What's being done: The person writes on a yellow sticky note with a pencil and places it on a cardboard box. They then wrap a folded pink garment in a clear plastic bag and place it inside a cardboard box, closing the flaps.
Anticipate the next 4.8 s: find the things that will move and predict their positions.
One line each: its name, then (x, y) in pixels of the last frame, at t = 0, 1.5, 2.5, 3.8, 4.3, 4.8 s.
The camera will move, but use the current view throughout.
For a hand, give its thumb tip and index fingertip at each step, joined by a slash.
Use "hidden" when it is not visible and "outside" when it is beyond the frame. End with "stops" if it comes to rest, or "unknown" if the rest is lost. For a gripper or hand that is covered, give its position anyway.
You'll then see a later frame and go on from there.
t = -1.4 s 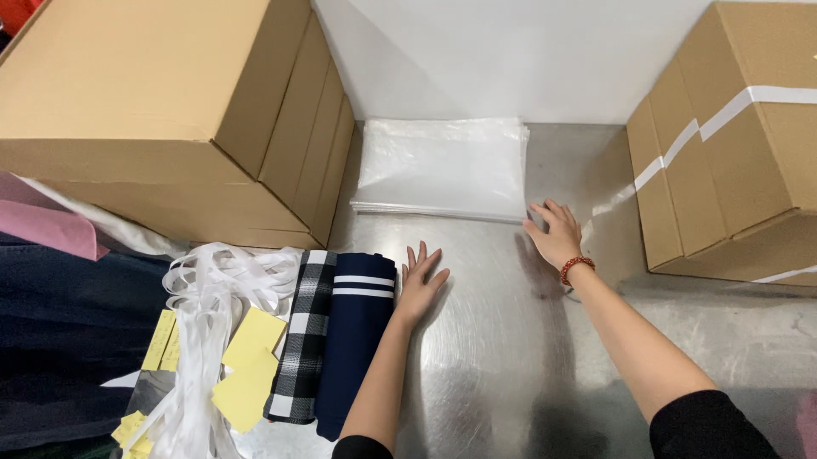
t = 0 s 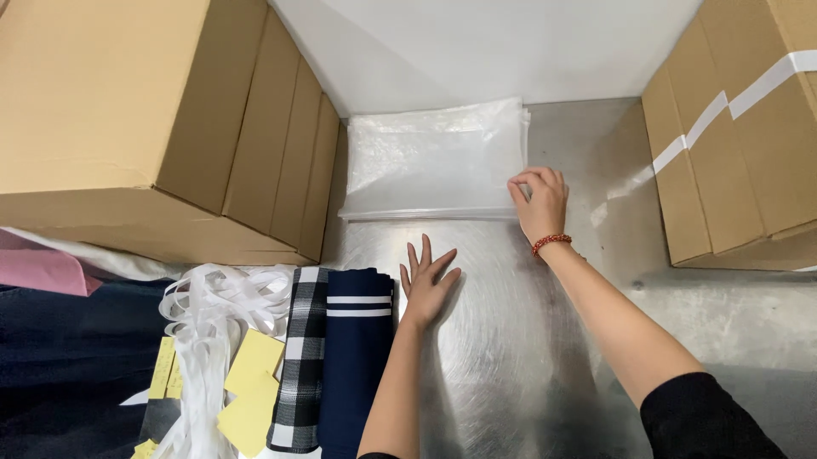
clear plastic bag: (434, 162) (559, 323) (591, 336) (678, 407) (656, 347) (651, 354)
left hand: (460, 270)/(455, 251) (537, 402)/(527, 387) (578, 430)/(586, 425) outside outside outside/(642, 442)
right hand: (509, 186)/(512, 186) outside/(623, 425) (716, 428)/(707, 450) (581, 356)/(617, 288) (646, 437)/(630, 413) outside

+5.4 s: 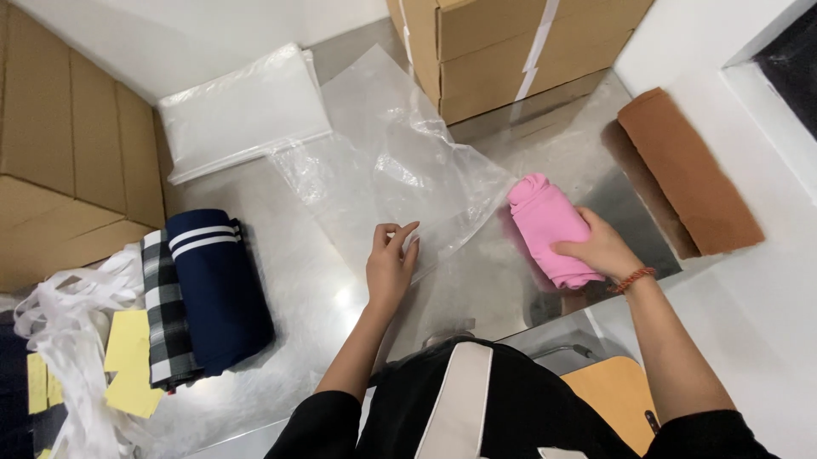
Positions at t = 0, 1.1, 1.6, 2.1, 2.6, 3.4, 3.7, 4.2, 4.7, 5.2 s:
clear plastic bag: (386, 172) (368, 199) (361, 189) (353, 186) (363, 185) (377, 186) (390, 188) (383, 218) stops
rolled pink garment: (555, 232) (424, 232) (415, 226) (369, 168) (348, 127) (362, 119) (362, 119) (362, 119) (365, 145) (364, 150)
left hand: (415, 243)/(416, 227) (407, 274)/(408, 256) (382, 284)/(384, 272) (372, 270)/(361, 251) (351, 285)/(349, 267) (356, 290)/(352, 286) (348, 268)/(354, 272) (350, 305)/(345, 314) (349, 217)/(323, 196) (366, 221)/(351, 201)
right hand: (551, 248)/(566, 213) (442, 241)/(455, 197) (411, 285)/(405, 265) (371, 221)/(365, 199) (339, 167)/(344, 158) (406, 165)/(414, 120) (432, 230)/(431, 199) (433, 274)/(432, 293) (356, 184)/(343, 150) (368, 220)/(357, 203)

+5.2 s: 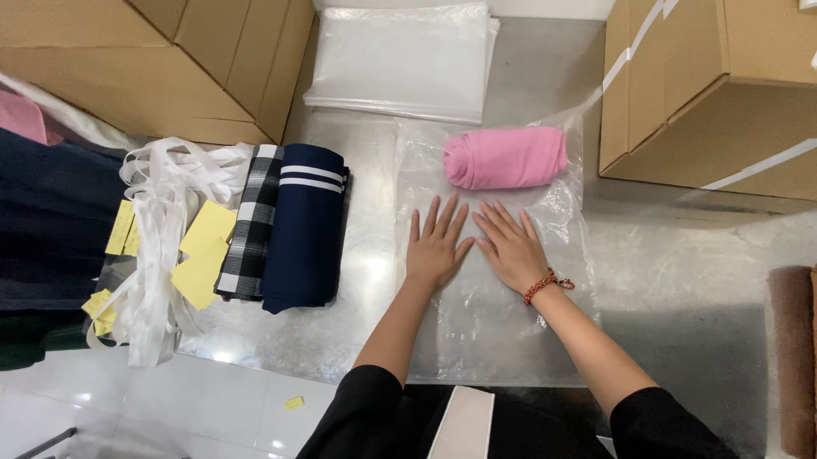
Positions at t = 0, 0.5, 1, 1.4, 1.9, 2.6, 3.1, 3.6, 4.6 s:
clear plastic bag: (495, 245) (497, 248) (494, 262) (494, 266) (494, 269) (498, 267) (497, 268) (496, 262) (496, 191)
rolled pink garment: (506, 158) (506, 158) (506, 158) (506, 158) (506, 158) (506, 158) (506, 158) (506, 158) (497, 175)
left hand: (474, 240)/(467, 208) (442, 239)/(423, 212) (452, 306)/(442, 272) (426, 319)/(418, 292) (414, 336)/(410, 314) (461, 396)/(456, 330) (415, 308)/(407, 286) (406, 265)/(405, 266) (359, 176)/(366, 189)
right hand: (476, 239)/(472, 214) (568, 234)/(581, 208) (526, 292)/(526, 266) (521, 331)/(519, 320) (413, 402)/(425, 394) (585, 393)/(589, 388) (588, 307)/(590, 296) (585, 255)/(594, 251) (634, 201)/(646, 221)

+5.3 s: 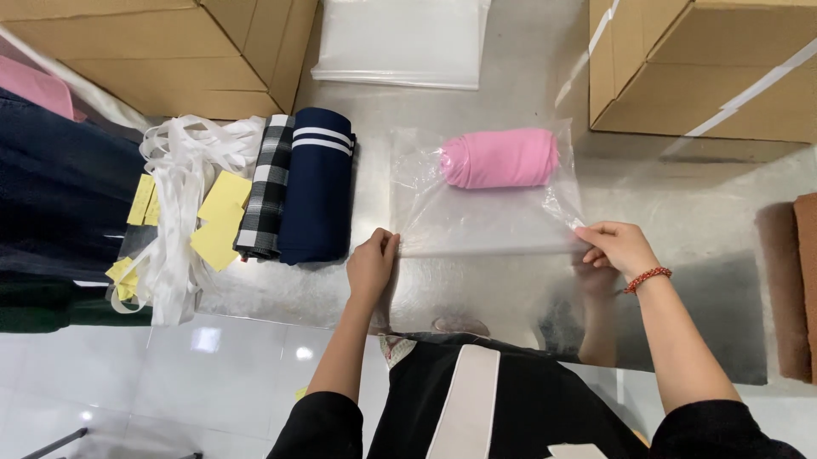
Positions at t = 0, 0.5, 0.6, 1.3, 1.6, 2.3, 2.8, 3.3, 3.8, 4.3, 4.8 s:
clear plastic bag: (485, 191) (489, 193) (489, 193) (489, 200) (490, 206) (488, 210) (483, 217) (486, 220) (483, 219) (483, 215) (483, 213)
rolled pink garment: (499, 158) (500, 162) (500, 162) (501, 164) (503, 176) (504, 182) (499, 193) stops
left hand: (397, 237)/(393, 246) (386, 209)/(377, 203) (388, 191)/(382, 187) (395, 192)/(395, 207) (395, 198)/(394, 214) (402, 232)/(399, 243) (399, 248)/(392, 261) (404, 236)/(389, 226) (475, 235)/(472, 198) (475, 234)/(459, 190) (477, 243)/(455, 189)
right hand: (580, 233)/(581, 237) (596, 184)/(599, 186) (590, 161)/(591, 166) (574, 176)/(574, 185) (581, 185)/(579, 193) (577, 233)/(580, 234) (578, 242)/(584, 246) (572, 230)/(591, 221) (475, 215)/(485, 181) (469, 213)/(486, 175) (468, 213)/(482, 175)

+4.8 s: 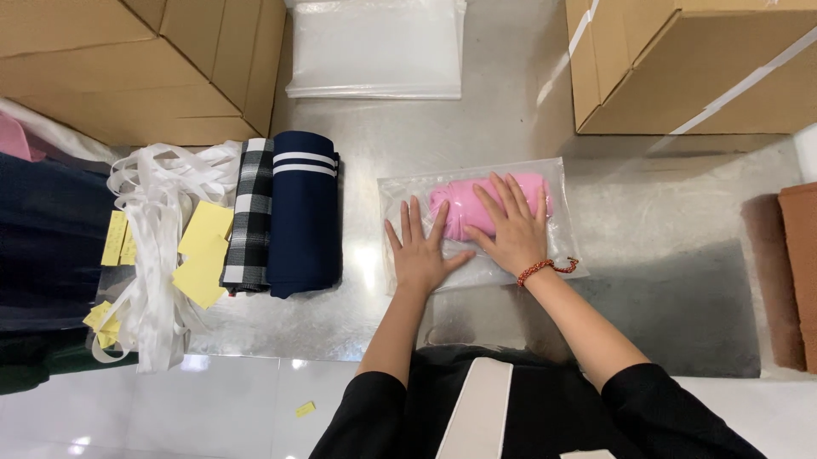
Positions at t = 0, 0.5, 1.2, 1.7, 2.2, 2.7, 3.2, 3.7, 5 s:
left hand: (473, 257)/(447, 203) (477, 264)/(446, 204) (469, 257)/(447, 207) (443, 214)/(429, 185) (439, 218)/(417, 188) (459, 245)/(441, 205) (456, 266)/(430, 226) (422, 262)/(391, 235) (431, 271)/(406, 235)
right hand: (463, 228)/(475, 188) (474, 231)/(492, 188) (454, 249)/(464, 206) (458, 247)/(461, 211) (486, 229)/(504, 193) (518, 222)/(551, 190) (514, 246)/(540, 208) (539, 237)/(564, 211) (536, 242)/(570, 221)

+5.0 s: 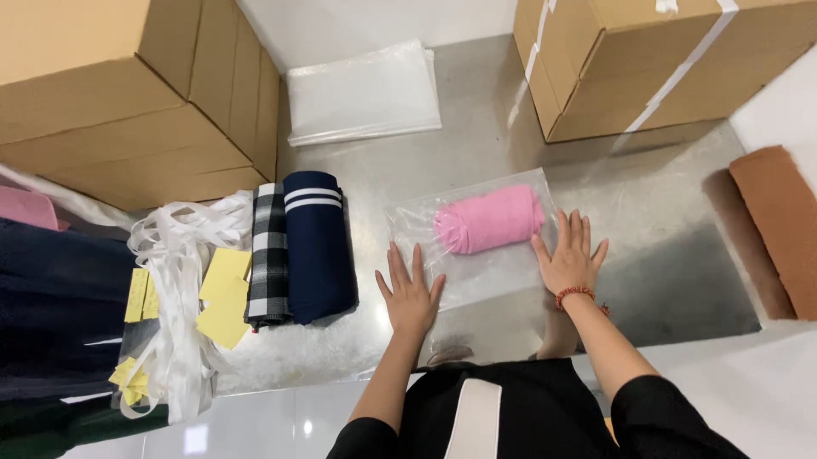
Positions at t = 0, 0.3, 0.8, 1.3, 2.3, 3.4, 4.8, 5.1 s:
left hand: (445, 275)/(416, 246) (441, 267)/(418, 240) (400, 223)/(370, 212) (401, 220)/(390, 217) (385, 206)/(388, 211) (403, 264)/(401, 273) (373, 279)/(380, 281) (382, 281)/(386, 281)
right hand: (534, 235)/(559, 213) (534, 233)/(556, 211) (564, 193)/(567, 178) (541, 184)/(543, 190) (541, 178)/(545, 188) (559, 218)/(561, 228) (579, 236)/(578, 246) (566, 235)/(575, 234)

